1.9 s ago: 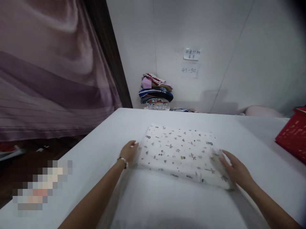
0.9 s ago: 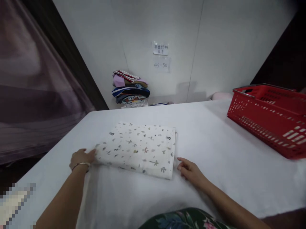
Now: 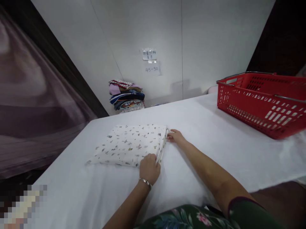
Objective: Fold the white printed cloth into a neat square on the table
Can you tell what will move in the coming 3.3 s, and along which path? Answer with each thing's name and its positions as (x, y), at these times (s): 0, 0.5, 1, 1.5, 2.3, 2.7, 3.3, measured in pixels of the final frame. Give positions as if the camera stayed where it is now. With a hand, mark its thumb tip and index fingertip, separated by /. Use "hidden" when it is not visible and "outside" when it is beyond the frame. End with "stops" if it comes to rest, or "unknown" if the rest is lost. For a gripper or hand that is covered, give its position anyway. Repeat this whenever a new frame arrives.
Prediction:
left hand: (155, 163)/(156, 161) (155, 168)/(157, 166) (154, 168)/(155, 159) (155, 173)/(159, 167) (160, 170)/(161, 166) stops

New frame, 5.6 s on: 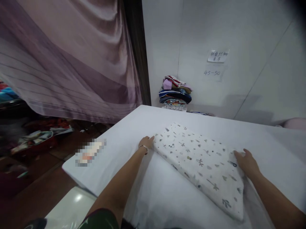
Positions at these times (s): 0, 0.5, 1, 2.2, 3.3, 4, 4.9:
white printed cloth: (197, 159) (193, 157) (192, 154) (192, 154) (192, 154) (192, 154) (190, 152)
left hand: (154, 137)/(151, 140) (148, 140)/(145, 141) (195, 197)/(195, 171) (156, 143)/(155, 140) (163, 134)/(159, 132) (160, 133)/(158, 134) (162, 131)/(159, 136)
right hand: (234, 150)/(243, 148) (232, 151)/(237, 149) (233, 152)/(239, 149) (208, 187)/(208, 168) (214, 151)/(219, 145) (204, 152)/(208, 144) (240, 196)/(242, 191)

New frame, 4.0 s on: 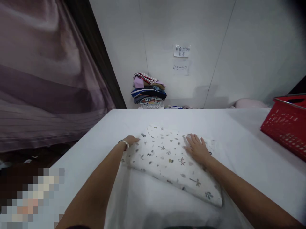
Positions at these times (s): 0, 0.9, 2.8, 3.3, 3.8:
white printed cloth: (172, 156) (171, 155) (161, 122) (181, 153) (187, 154)
left hand: (139, 140)/(137, 142) (140, 139)/(137, 144) (115, 145)/(121, 142) (178, 188)/(177, 183) (182, 198)/(182, 202)
right hand: (185, 147)/(187, 139) (219, 182)/(220, 175) (209, 82)/(208, 75) unknown

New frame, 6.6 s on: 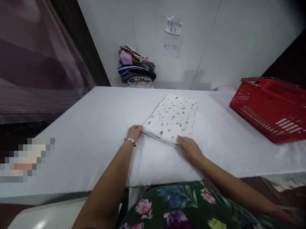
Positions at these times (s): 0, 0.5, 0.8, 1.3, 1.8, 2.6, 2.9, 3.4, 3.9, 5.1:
white printed cloth: (172, 118) (174, 120) (174, 124) (172, 124) (171, 125) stops
left hand: (143, 127)/(143, 128) (144, 131)/(144, 130) (144, 138)/(143, 139) (143, 141)/(143, 141) (142, 143)/(144, 141) (144, 143)/(147, 141) stops
right hand: (181, 145)/(176, 141) (196, 149)/(193, 141) (199, 159)/(193, 150) (181, 141)/(178, 135) (165, 123)/(166, 116) (165, 107)/(163, 107) (162, 106)/(160, 107) (163, 108)/(162, 109) (162, 108)/(161, 109) (165, 107)/(163, 109)

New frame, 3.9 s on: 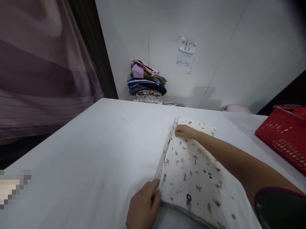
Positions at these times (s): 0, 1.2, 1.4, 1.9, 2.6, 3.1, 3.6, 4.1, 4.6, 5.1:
left hand: (157, 192)/(161, 182) (157, 191)/(160, 186) (157, 191)/(160, 187) (158, 192)/(161, 189) (160, 178)/(160, 186) (167, 154)/(167, 156) (162, 155)/(162, 159) (162, 154)/(162, 158) (165, 157)/(163, 160) (168, 159)/(166, 160)
right hand: (177, 133)/(176, 134) (181, 132)/(178, 133) (178, 132)/(175, 135) (177, 133)/(174, 133) (182, 132)/(178, 134) (185, 134)/(181, 134) (181, 132)/(175, 133) (178, 133)/(173, 134) (180, 129)/(175, 129) (179, 127)/(175, 128)

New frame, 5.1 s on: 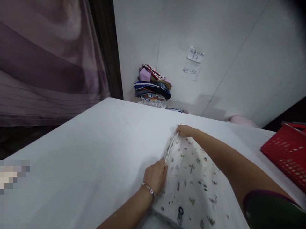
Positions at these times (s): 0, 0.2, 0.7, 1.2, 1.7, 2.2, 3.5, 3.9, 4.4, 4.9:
right hand: (181, 134)/(176, 134) (180, 134)/(175, 132) (181, 135)/(179, 134) (184, 133)/(180, 133) (181, 129)/(177, 129) (178, 133)/(179, 128) (181, 123)/(180, 124) (180, 122)/(178, 122) (176, 127)/(177, 123) (198, 146)/(200, 140)

